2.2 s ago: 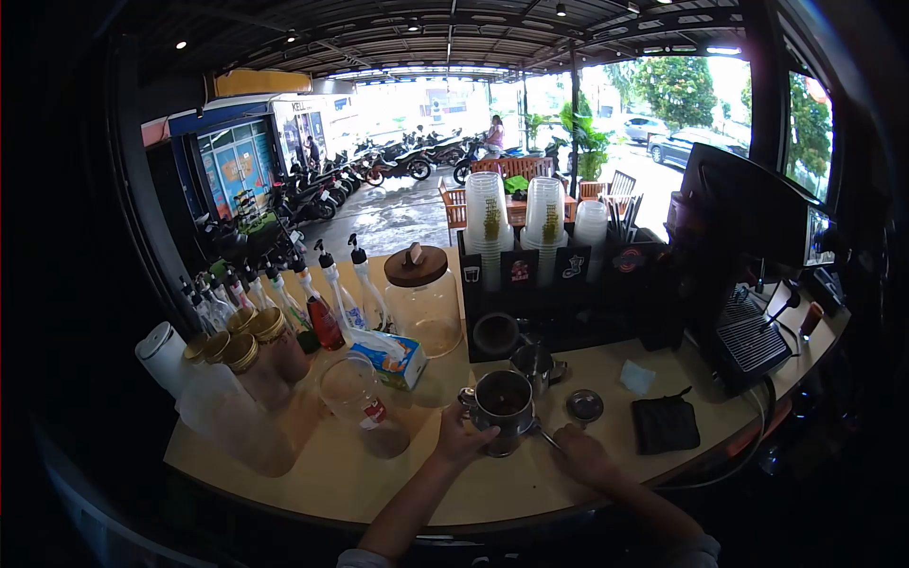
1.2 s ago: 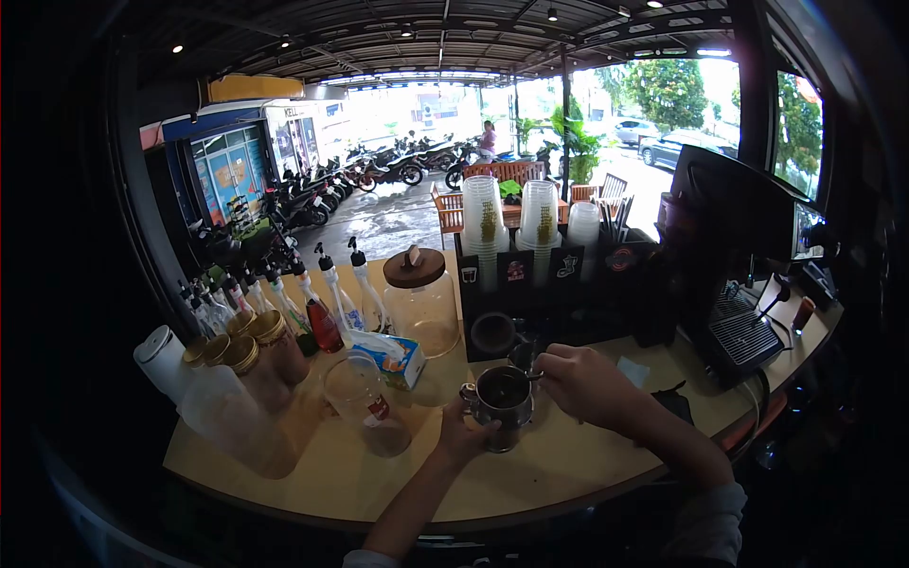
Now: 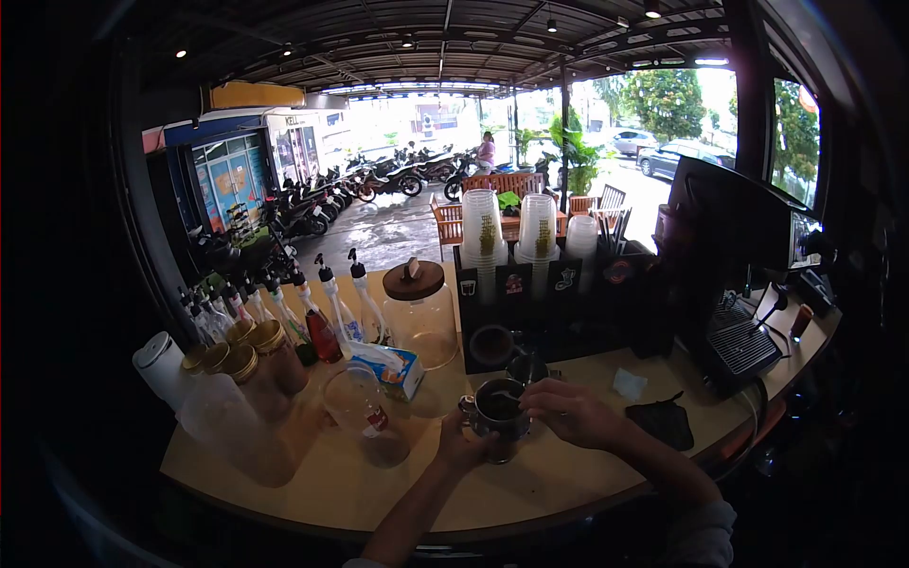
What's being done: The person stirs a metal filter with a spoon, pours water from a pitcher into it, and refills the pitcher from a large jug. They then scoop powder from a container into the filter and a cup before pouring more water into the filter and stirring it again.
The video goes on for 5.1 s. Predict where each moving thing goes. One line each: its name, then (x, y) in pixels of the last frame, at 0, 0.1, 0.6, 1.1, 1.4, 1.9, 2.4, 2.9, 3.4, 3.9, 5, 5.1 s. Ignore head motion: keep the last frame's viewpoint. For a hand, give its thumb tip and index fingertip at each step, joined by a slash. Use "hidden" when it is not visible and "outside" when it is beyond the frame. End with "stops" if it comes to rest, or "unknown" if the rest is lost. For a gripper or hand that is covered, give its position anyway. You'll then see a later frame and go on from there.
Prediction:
metal spoon: (514, 400) (517, 401) (535, 402) (532, 392) (519, 393) (517, 411) (515, 407) (521, 408) (548, 393) (549, 383) (544, 377) (549, 373)
left hand: (497, 432)/(488, 402) (496, 431)/(488, 401) (498, 432)/(488, 399) (497, 433)/(490, 403) (499, 434)/(489, 400) (515, 426)/(489, 379) (519, 419)/(491, 369) (511, 422)/(496, 364) (504, 424)/(504, 366) stops
right hand: (531, 409)/(525, 404) (531, 412)/(526, 408) (535, 410)/(530, 401) (537, 406)/(533, 396) (529, 411)/(530, 400) (524, 433)/(523, 418) (536, 439)/(527, 428) (540, 428)/(539, 422) (562, 385)/(550, 382) (563, 369)/(553, 370) (555, 359)/(545, 359) (555, 357)/(545, 357)

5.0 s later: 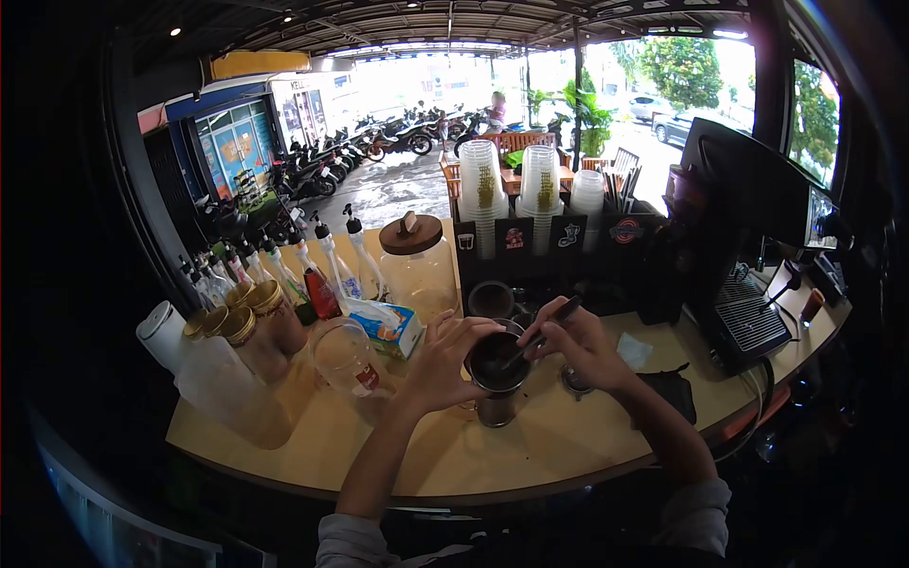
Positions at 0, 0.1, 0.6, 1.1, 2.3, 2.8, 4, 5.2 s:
metal spoon: (537, 338) (543, 333) (541, 325) (534, 329) (526, 330) (532, 326) (530, 317) (534, 325)
right hand: (548, 318)/(538, 318) (549, 316)/(539, 316) (546, 308)/(539, 309) (534, 319)/(528, 321) (529, 316)/(521, 325) (532, 313)/(526, 321) (524, 303)/(518, 304) (551, 299)/(542, 296)

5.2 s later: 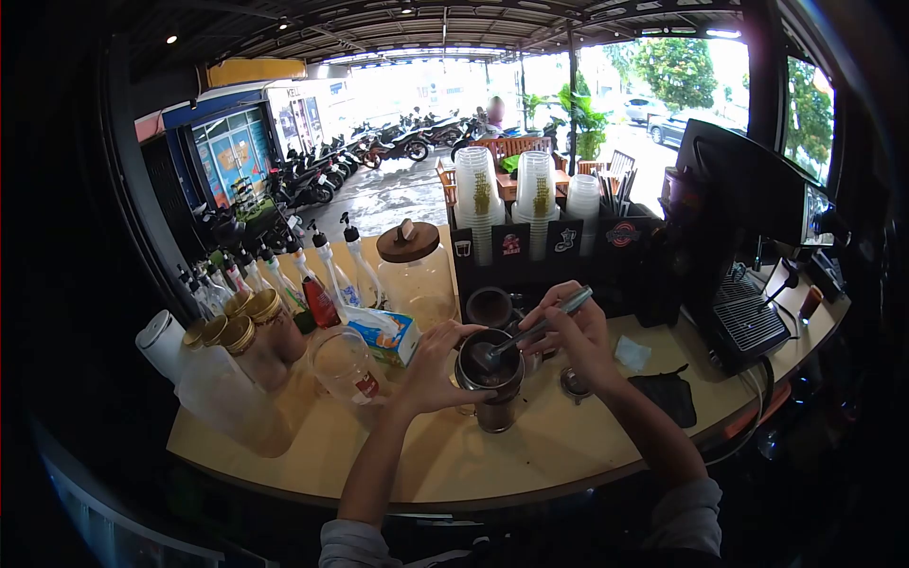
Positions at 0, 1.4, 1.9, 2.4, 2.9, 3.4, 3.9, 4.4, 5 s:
metal spoon: (531, 331) (526, 361) (532, 356) (522, 354) (523, 353) (525, 352) (517, 354) (512, 348) (494, 343)
left hand: (490, 389)/(482, 327) (517, 389)/(474, 313) (518, 386)/(488, 324) (515, 381)/(494, 322) (510, 381)/(497, 319) (514, 380)/(492, 329) (520, 387)/(466, 328) (517, 392)/(463, 332) (495, 344)/(490, 337)
right hand: (548, 305)/(539, 302) (536, 381)/(529, 369) (538, 374)/(540, 359) (531, 371)/(530, 354) (524, 352)/(525, 337) (529, 353)/(527, 340) (529, 352)/(526, 339) (524, 349)/(521, 340) (546, 318)/(539, 302)

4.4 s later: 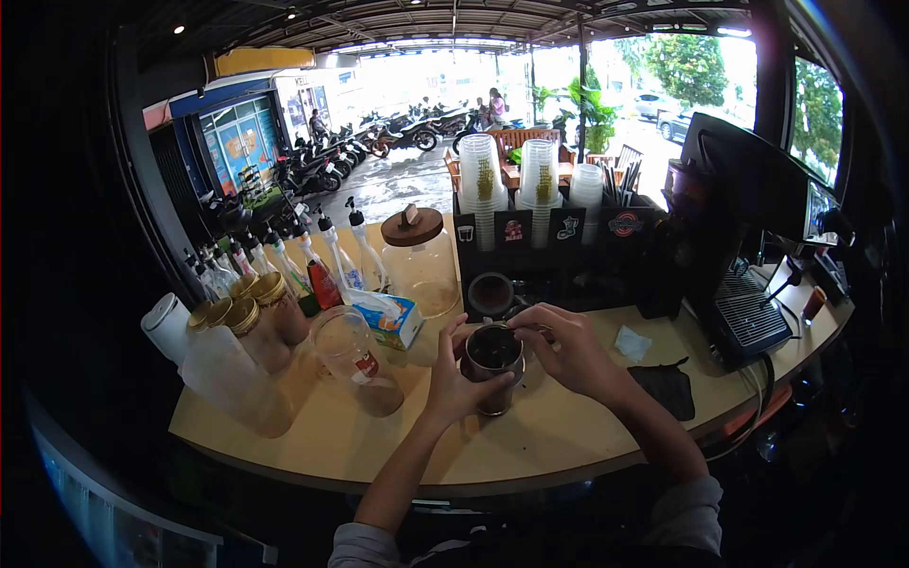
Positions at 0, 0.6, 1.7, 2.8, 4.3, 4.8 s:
metal spoon: (508, 328) (492, 324) (450, 318) (450, 321) hidden (452, 326)
small steel pitcher: (530, 315) (530, 315) (533, 296) (520, 302) (516, 294) (527, 294)
left hand: (513, 375)/(463, 314) (493, 325)/(488, 318) (450, 312)/(445, 307) (452, 318)/(447, 314) unknown
right hand: (520, 329)/(517, 320) (545, 302)/(538, 285) (562, 270)/(566, 281) (533, 282)/(553, 282) (528, 273)/(550, 271) (541, 273)/(564, 272)

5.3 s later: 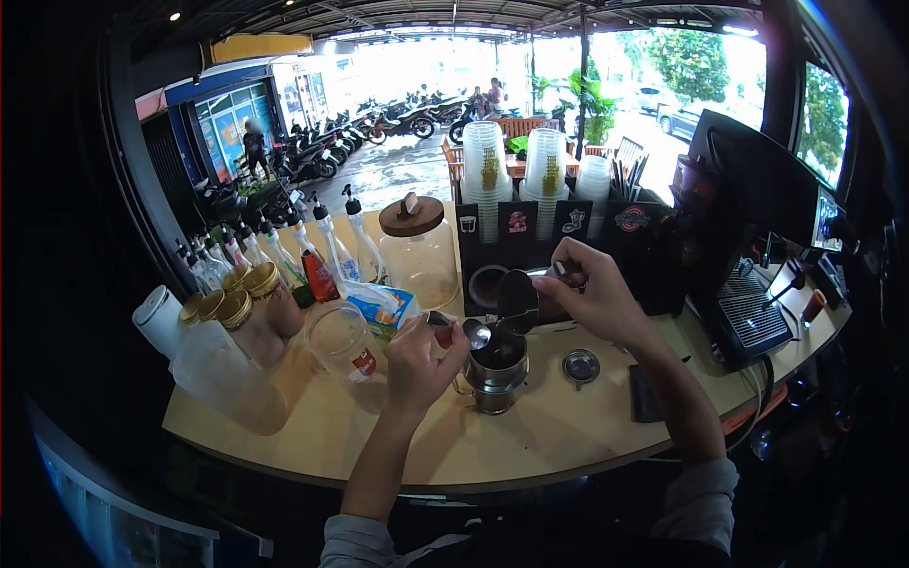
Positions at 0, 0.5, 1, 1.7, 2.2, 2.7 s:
metal spoon: (457, 328) (459, 328) (460, 329) (481, 338) (522, 352) (505, 349)
small steel pitcher: (527, 300) (536, 313) (547, 296) (525, 321) stops
left hand: (459, 326)/(452, 324) (459, 326)/(453, 324) (459, 326)/(455, 323) (477, 336)/(477, 327) (503, 348)/(509, 334) (522, 376)/(492, 332)
right hand: (539, 276)/(565, 275) (550, 291)/(576, 287) (564, 274)/(585, 277) (547, 310)/(553, 319) (533, 346)/(526, 309) (514, 371)/(510, 356)

